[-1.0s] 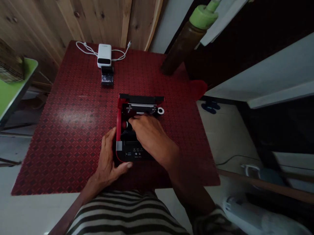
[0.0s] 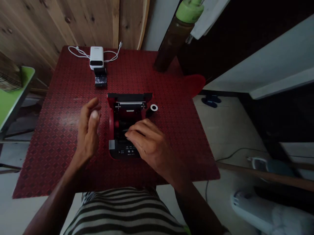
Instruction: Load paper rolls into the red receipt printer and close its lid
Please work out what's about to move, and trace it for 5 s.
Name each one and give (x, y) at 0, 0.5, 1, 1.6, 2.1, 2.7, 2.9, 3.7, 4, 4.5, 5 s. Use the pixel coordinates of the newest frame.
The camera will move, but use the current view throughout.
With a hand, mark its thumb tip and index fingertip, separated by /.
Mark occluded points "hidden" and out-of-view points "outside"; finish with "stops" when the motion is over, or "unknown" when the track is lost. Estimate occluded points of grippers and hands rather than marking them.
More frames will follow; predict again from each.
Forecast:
red and black receipt printer: (129, 129) (130, 129) (129, 130) (130, 131) (129, 131) (128, 128) (128, 125) (127, 120) stops
black paper roll with white end: (126, 127) hidden hidden hidden hidden (126, 125) (126, 125) (126, 125) (125, 122) (139, 122) (156, 136)
left hand: (97, 109)/(100, 100) (115, 109)/(111, 102) (120, 131)/(116, 117) (113, 142)/(110, 124) (114, 139)/(111, 124) (112, 139)/(111, 123) (110, 138)/(110, 122) (110, 139)/(110, 119) stops
right hand: (129, 134)/(124, 139) (137, 147)/(127, 149) (131, 147)/(126, 147) (146, 161)/(158, 136) (135, 154)/(143, 137) (132, 153)/(141, 138) (131, 152)/(141, 135) (131, 123)/(125, 124) (126, 117)/(120, 120) (141, 123)/(134, 120) (154, 140)/(152, 132)

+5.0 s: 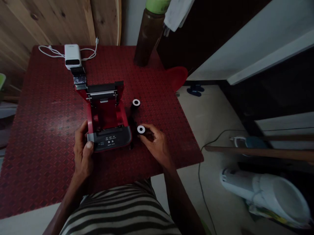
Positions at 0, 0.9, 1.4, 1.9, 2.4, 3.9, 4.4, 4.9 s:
red and black receipt printer: (106, 118) (106, 120) (108, 120) (107, 119) (107, 119) (107, 123) (106, 123) (109, 125)
black paper roll with white end: (135, 105) (145, 102) (105, 119) (108, 121) (103, 123) hidden hidden hidden
left hand: (91, 140)/(90, 120) (91, 140)/(89, 120) (92, 141)/(90, 121) (93, 141)/(89, 121) (93, 141)/(90, 121) (94, 131)/(94, 117) (93, 133)/(92, 119) (94, 136)/(92, 123)
right hand: (139, 135)/(137, 128) (141, 109)/(141, 102) (115, 120)/(108, 121) (112, 115)/(109, 121) (111, 124)/(101, 133) (110, 134)/(103, 139) (116, 141)/(106, 132) (120, 145)/(129, 126)

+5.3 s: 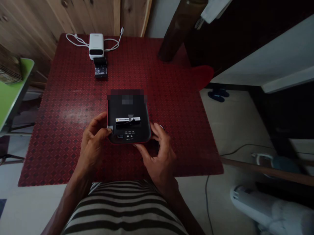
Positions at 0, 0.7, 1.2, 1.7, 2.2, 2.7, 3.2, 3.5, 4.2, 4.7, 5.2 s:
red and black receipt printer: (129, 118) (127, 113) (127, 112) (127, 112) (128, 111) (127, 111) (128, 112) (128, 112) (128, 112) (128, 111) (128, 114)
black paper roll with white end: (159, 131) (159, 131) (159, 131) (159, 131) (159, 131) (159, 131) (165, 127) (138, 113) (126, 116) (124, 114) (127, 118)
black paper roll with white end: hidden (126, 114) (124, 113) (123, 112) (164, 95) (155, 98) stops
left hand: (112, 127)/(110, 115) (110, 127)/(111, 114) (111, 133)/(110, 114) (112, 131)/(111, 114) (111, 130)/(110, 113) (110, 131)/(111, 113) (111, 131)/(112, 113) (111, 131)/(111, 113) (112, 132)/(111, 113) (105, 124)/(107, 109) (103, 74)/(103, 84)
right hand: (136, 141)/(154, 122) (145, 126)/(141, 118) (124, 105)/(116, 106) (129, 112)/(120, 110) (157, 98)/(163, 93) (163, 116)/(164, 107) (163, 131)/(161, 123) (144, 118)/(133, 113) (130, 108)/(126, 114) (126, 119)/(123, 125) (134, 127)/(130, 133)

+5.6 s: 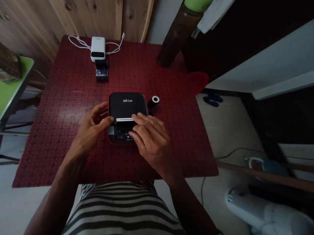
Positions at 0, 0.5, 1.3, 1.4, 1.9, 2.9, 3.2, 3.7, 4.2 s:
black paper roll with white end: (127, 119) (127, 119) (127, 119) (127, 119) (127, 119) (128, 114) (165, 118) (157, 126) (157, 126)
left hand: (116, 117)/(112, 104) (118, 118)/(115, 103) (113, 128)/(113, 110) (113, 127)/(114, 110) (112, 126)/(111, 110) (109, 130)/(110, 112) stops
right hand: (132, 130)/(127, 132) (131, 130)/(126, 131) (136, 142)/(143, 130) (136, 142)/(143, 130) (139, 143)/(144, 130) (129, 115)/(125, 115) (162, 122)/(165, 114) (157, 133)/(155, 121) (155, 108)/(155, 99)

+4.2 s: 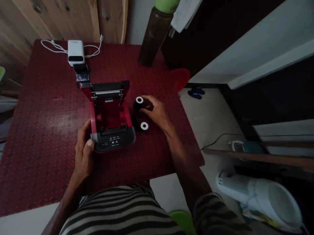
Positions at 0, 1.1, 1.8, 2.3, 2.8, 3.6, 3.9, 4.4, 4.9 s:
red and black receipt printer: (111, 118) (110, 118) (110, 118) (110, 118) (111, 123) (112, 123) (113, 123) (113, 124) (112, 121)
black paper roll with white end: (139, 102) (109, 118) (110, 119) (108, 120) hidden hidden hidden hidden (110, 119)
left hand: (91, 138)/(93, 120) (93, 138)/(94, 120) (93, 138)/(94, 120) (68, 90)/(78, 89) (94, 122)/(89, 108) (94, 132)/(93, 120) (97, 134)/(95, 122) stops
right hand: (140, 109)/(139, 100) (114, 115)/(108, 116) (117, 115)/(105, 121) (114, 122)/(110, 130) (118, 131)/(111, 134) (126, 142)/(122, 126) (124, 147)/(134, 129) (123, 146)/(130, 131) (123, 145)/(129, 132)

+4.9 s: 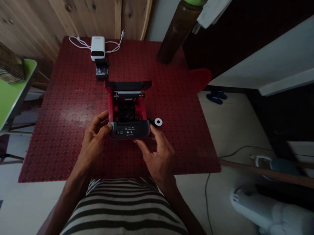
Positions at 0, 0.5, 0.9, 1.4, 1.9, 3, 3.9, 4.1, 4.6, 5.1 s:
black paper roll with white end: (157, 123) (157, 123) (157, 123) (157, 123) (157, 123) (183, 127) (128, 111) (127, 111) (124, 112) (127, 115)
black paper roll with white end: (127, 111) (127, 111) (125, 112) (128, 108) (160, 95) (155, 99) stops
left hand: (112, 123)/(111, 112) (112, 130)/(111, 112) (113, 128)/(112, 111) (111, 130)/(111, 111) (110, 129)/(110, 111) (111, 129)/(111, 111) (113, 129)/(112, 110) (112, 130)/(112, 111) (105, 121)/(108, 108) (106, 72)/(110, 79)
right hand: (136, 137)/(144, 125) (132, 111)/(124, 111) (124, 103)/(120, 106) (134, 110)/(129, 108) (153, 99)/(159, 96) (165, 132)/(162, 116) (129, 109)/(122, 110) (129, 108)/(122, 109) (124, 115)/(124, 122) (131, 123)/(128, 129)

